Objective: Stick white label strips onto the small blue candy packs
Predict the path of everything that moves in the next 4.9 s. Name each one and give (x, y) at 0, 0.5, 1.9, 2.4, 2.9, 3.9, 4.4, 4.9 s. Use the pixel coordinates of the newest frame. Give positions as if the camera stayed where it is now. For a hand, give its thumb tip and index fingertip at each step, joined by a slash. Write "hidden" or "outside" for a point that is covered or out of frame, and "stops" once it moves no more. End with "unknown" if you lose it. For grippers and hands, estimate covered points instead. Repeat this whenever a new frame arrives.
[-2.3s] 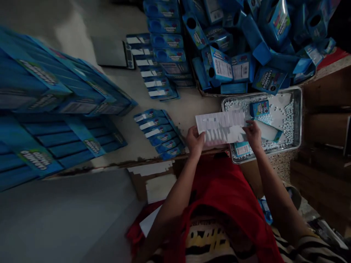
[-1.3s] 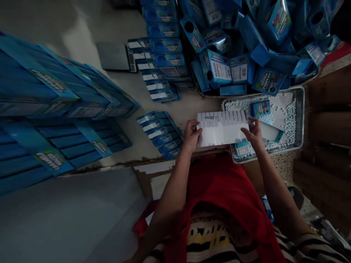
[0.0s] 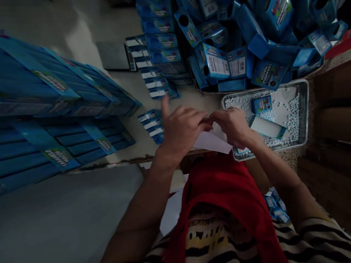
white label backing sheet: (214, 139) (217, 143) (236, 134) (229, 134) (229, 132) (218, 124) stops
white label strip: hidden hidden hidden hidden hidden (173, 149) (141, 153) (144, 144)
left hand: (210, 121)/(207, 121) (209, 123)/(206, 123) (205, 120)/(207, 122) (201, 121)/(203, 123) (201, 119)/(205, 121) (181, 139)/(188, 138) (152, 147)/(155, 150) (153, 139)/(154, 142)
right hand: (216, 120)/(212, 121) (230, 124)/(229, 126) (213, 123)/(209, 118) (207, 134)/(205, 132) (207, 126)/(202, 120) (190, 145)/(197, 145) (162, 143)/(170, 143) (164, 135)/(169, 136)

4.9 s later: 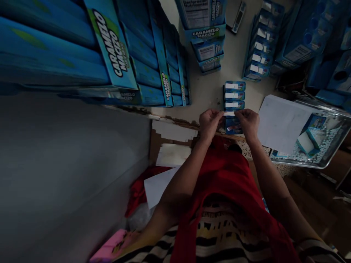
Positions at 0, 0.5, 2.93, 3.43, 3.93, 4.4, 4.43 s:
right hand: (237, 112)/(236, 114) (238, 109)/(246, 110) (279, 117)/(276, 113) (276, 115)/(272, 112) (271, 114)/(267, 111) stops

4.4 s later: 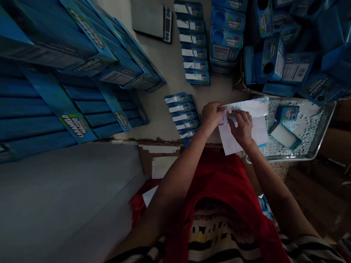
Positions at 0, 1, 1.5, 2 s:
white label strip: hidden (207, 141) (190, 152) (188, 144)
left hand: (225, 108)/(226, 110) (191, 140)/(203, 132) (181, 149)/(182, 147) (179, 144)/(180, 145)
right hand: (231, 118)/(228, 115) (211, 148)/(219, 148) (192, 152)/(199, 152) (195, 141)/(197, 143)

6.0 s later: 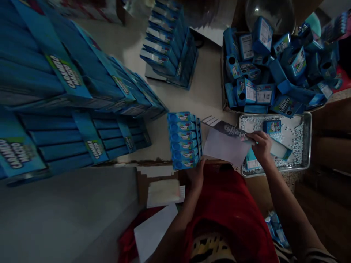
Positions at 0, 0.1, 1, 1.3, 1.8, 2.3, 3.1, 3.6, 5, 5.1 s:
white label backing sheet: (227, 141) (228, 144) (233, 142) (232, 147) (231, 143) (228, 134) stops
white label strip: hidden hidden hidden hidden hidden (223, 135) (174, 120) (174, 118) (177, 117) (177, 117)
right hand: (251, 136)/(246, 135) (254, 141)/(249, 138) (238, 133)/(231, 127) (224, 133)/(220, 126) (229, 144)/(225, 143) (222, 138)/(225, 138) (179, 117)/(183, 121) (179, 114)/(184, 118) (170, 98)/(189, 112) (167, 101)/(186, 113)

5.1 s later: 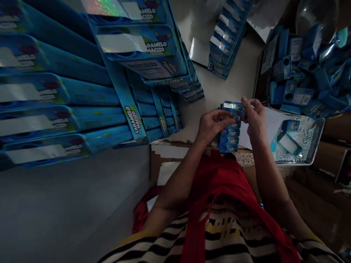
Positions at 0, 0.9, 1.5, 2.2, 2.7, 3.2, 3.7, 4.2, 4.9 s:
white label backing sheet: (269, 130) (269, 130) (269, 130) (269, 130) (267, 137) (263, 140) (265, 147) (271, 137) (266, 136)
white label strip: (233, 115) (225, 115) (226, 115) stops
white label strip: hidden hidden hidden hidden hidden hidden hidden (282, 135) (256, 136)
left hand: (235, 118)/(229, 116) (223, 112)/(217, 114) (221, 113)/(217, 114) (240, 124)/(234, 123) (263, 130)/(260, 118) (260, 127)/(260, 126) (262, 126)/(261, 129) (268, 120)/(265, 122) (254, 132)/(248, 134)
right hand: (242, 93)/(245, 104) (233, 112)/(244, 111) (233, 112)/(242, 110) (276, 120)/(282, 120) (285, 134)/(284, 136) (274, 126)/(270, 121) (264, 134)/(259, 128) (286, 140)/(284, 142) (260, 136)/(260, 138)

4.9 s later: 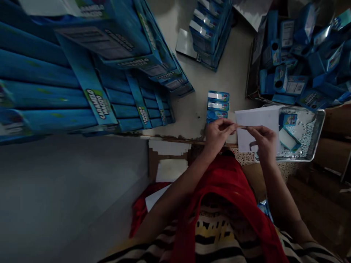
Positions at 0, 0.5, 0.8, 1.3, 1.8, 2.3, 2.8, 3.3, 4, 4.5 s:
white label strip: (241, 126) (211, 115) stops
white label strip: (253, 145) (219, 131) (219, 131) (219, 131) (219, 131) (218, 126) (210, 125) (209, 124) (212, 125) (209, 125)
left hand: (239, 122)/(234, 125) (207, 110)/(205, 112) (207, 110)/(204, 113) (208, 111)/(205, 112) (209, 111)/(203, 107) (216, 125)/(212, 127) (204, 124)/(202, 128) (204, 123)/(202, 126) (210, 123)/(202, 125) (218, 147)/(213, 149)
right hand: (247, 127)/(248, 130) (217, 112)/(219, 116) (217, 113)/(219, 116) (220, 114)/(231, 114) unknown

